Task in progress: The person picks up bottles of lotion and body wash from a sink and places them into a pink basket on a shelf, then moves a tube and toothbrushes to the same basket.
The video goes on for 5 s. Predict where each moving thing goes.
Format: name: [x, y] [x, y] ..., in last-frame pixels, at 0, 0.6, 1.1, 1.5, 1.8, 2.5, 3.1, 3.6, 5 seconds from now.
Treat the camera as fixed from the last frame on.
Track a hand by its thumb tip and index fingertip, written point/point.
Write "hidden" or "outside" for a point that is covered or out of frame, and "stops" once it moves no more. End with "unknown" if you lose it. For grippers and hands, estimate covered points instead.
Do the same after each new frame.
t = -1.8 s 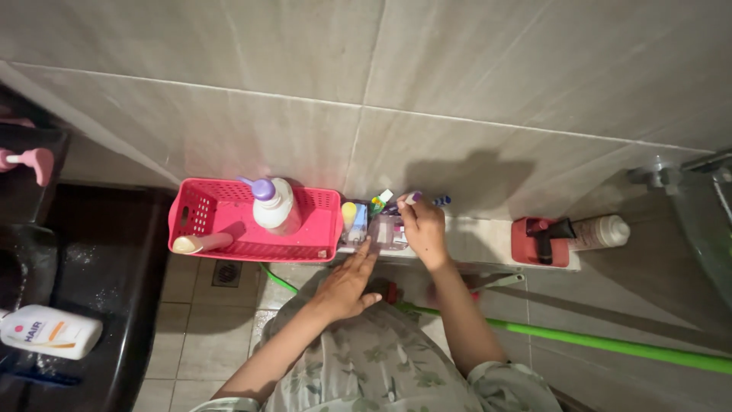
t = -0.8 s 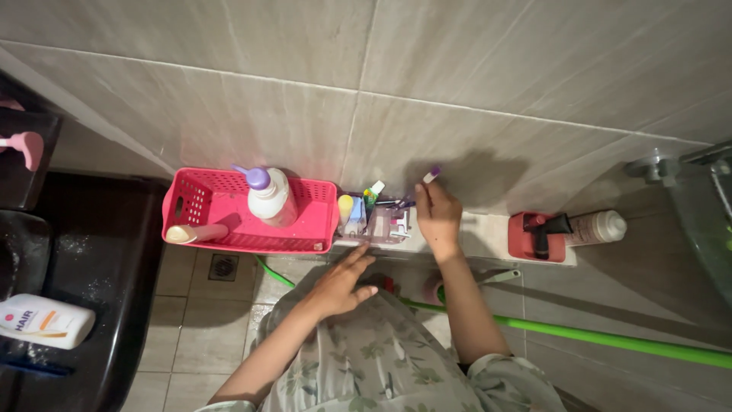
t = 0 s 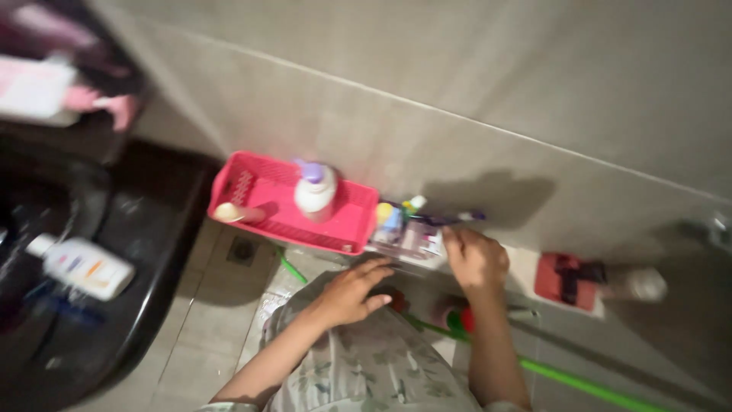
blue razor: [69, 307] [69, 307] [69, 307] [69, 307] [69, 287] [23, 293] [104, 286] [254, 293] [469, 199]
left hand: [387, 300]/[391, 273] [188, 319]/[172, 295] [46, 368]/[12, 343] [35, 368]/[7, 347] [37, 355]/[14, 340] [18, 314]/[17, 302] [83, 318]/[78, 309] [243, 325]/[236, 311] [442, 256]/[439, 235]
right hand: [446, 231]/[452, 238] [204, 301]/[190, 270] [21, 343]/[10, 315] [21, 321]/[18, 310] [54, 305]/[58, 299] outside [68, 305]/[61, 297] [230, 308]/[232, 297] [467, 192]/[473, 187]

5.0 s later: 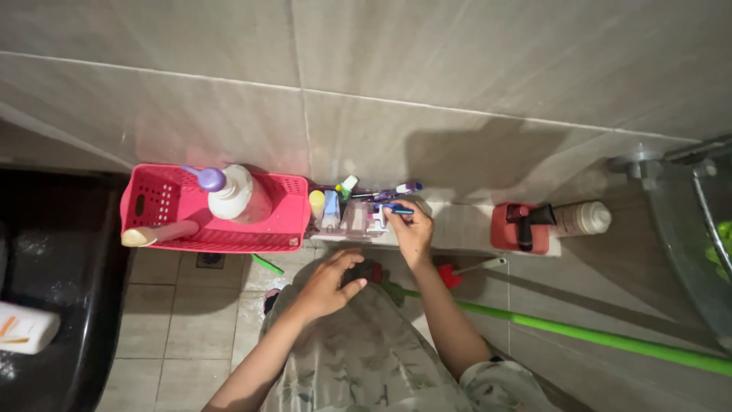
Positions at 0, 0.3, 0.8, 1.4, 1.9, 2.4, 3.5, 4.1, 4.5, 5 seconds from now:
blue razor: [396, 209] [407, 212] [415, 208] [417, 209] [417, 213] [412, 227] stops
small white hair product bottle: [21, 328] [21, 328] [21, 328] [21, 328] [21, 328] [21, 328] [21, 328] [57, 314] [66, 313] [35, 311]
left hand: [364, 281]/[361, 258] [375, 282]/[371, 261] [394, 281]/[389, 257] [425, 283]/[423, 246] [428, 281]/[426, 247] [401, 284]/[397, 256] outside [10, 376]/outside [7, 351]/outside outside
right hand: [387, 208]/[392, 203] [405, 208]/[410, 202] [418, 208]/[422, 197] [423, 208]/[427, 196] [415, 210]/[418, 202] [421, 225]/[425, 211] outside outside outside outside

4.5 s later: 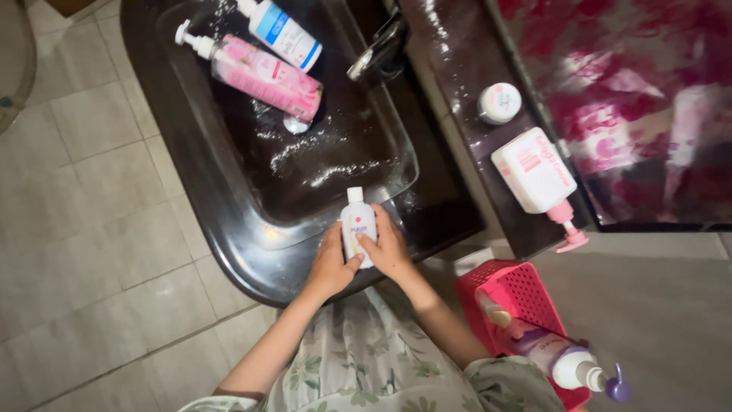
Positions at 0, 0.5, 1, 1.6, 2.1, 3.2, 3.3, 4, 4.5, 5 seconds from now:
small white hair product bottle: [359, 231] [386, 242] [448, 312] [572, 382] [532, 349] [521, 340] stops
left hand: [361, 255]/[339, 221] [383, 271]/[385, 217] [449, 349]/[473, 307] [549, 375]/[577, 359] [546, 354]/[576, 357] unknown
right hand: [360, 236]/[374, 204] [395, 246]/[411, 215] [474, 332]/[504, 317] [593, 411]/outside [559, 382]/[577, 373] [442, 296]/[442, 292] [409, 288]/[408, 282] [313, 225]/[312, 207] [278, 207]/[277, 184] [184, 175]/[197, 149]

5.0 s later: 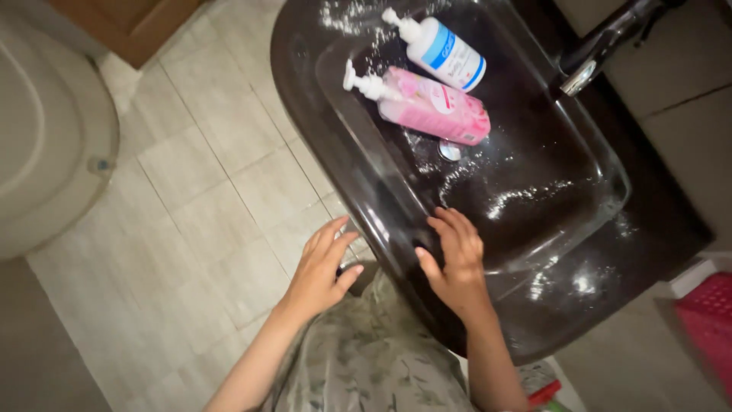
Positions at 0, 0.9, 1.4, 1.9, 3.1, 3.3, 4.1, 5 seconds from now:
pink rose pump bottle: [431, 105] [431, 105] [413, 108] [418, 115] [586, 332] [607, 339] outside outside
left hand: [359, 269]/[356, 234] [387, 123]/[377, 128] [387, 92]/[376, 102] [415, 64]/[424, 55] [575, 337]/[607, 307] [603, 343]/[629, 310] outside outside
right hand: [419, 250]/[431, 220] [439, 148]/[461, 118] [447, 128]/[472, 122] [425, 173]/[439, 159] [591, 386]/[608, 347] [618, 391]/[623, 355] outside outside

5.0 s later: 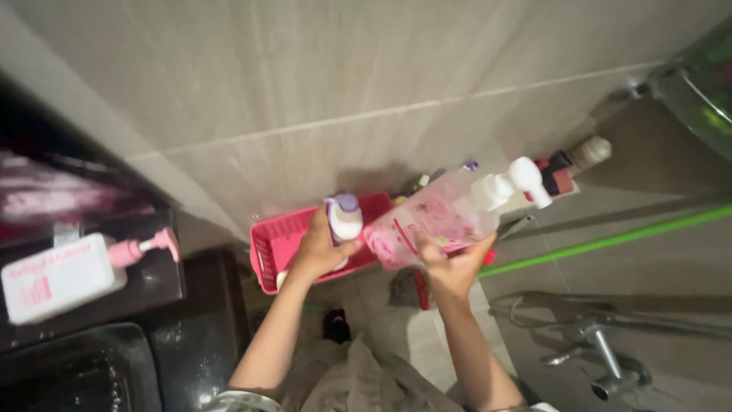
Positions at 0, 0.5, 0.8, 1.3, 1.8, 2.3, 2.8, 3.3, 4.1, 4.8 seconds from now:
pink rose pump bottle: [432, 223] [389, 202] [377, 209] [384, 214] stops
white and blue goat's milk body wash bottle: outside outside outside outside outside outside outside outside [15, 411] outside
left hand: [360, 241]/[334, 201] [364, 240]/[325, 205] [357, 240]/[321, 209] [348, 303]/[305, 262] outside outside outside outside outside outside
right hand: [421, 237]/[473, 214] [369, 216]/[413, 197] [358, 234]/[397, 203] [367, 280]/[395, 255] outside outside outside outside outside outside

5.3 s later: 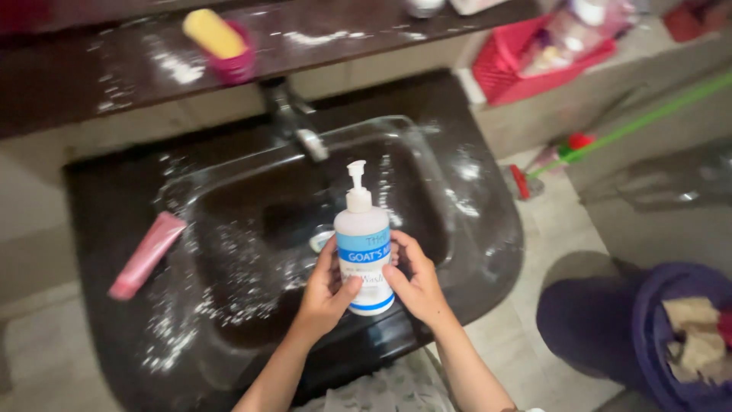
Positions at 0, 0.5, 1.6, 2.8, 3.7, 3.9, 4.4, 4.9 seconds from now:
white and blue goat's milk body wash bottle: [365, 257] [549, 247] [707, 121] outside outside outside outside outside
left hand: [359, 279]/[341, 235] [543, 264]/[525, 223] [716, 135]/[686, 108] [677, 34]/[643, 11] outside outside outside outside
right hand: [385, 268]/[388, 234] [568, 254]/[568, 226] [711, 133]/[717, 106] [702, 3]/outside outside outside outside outside

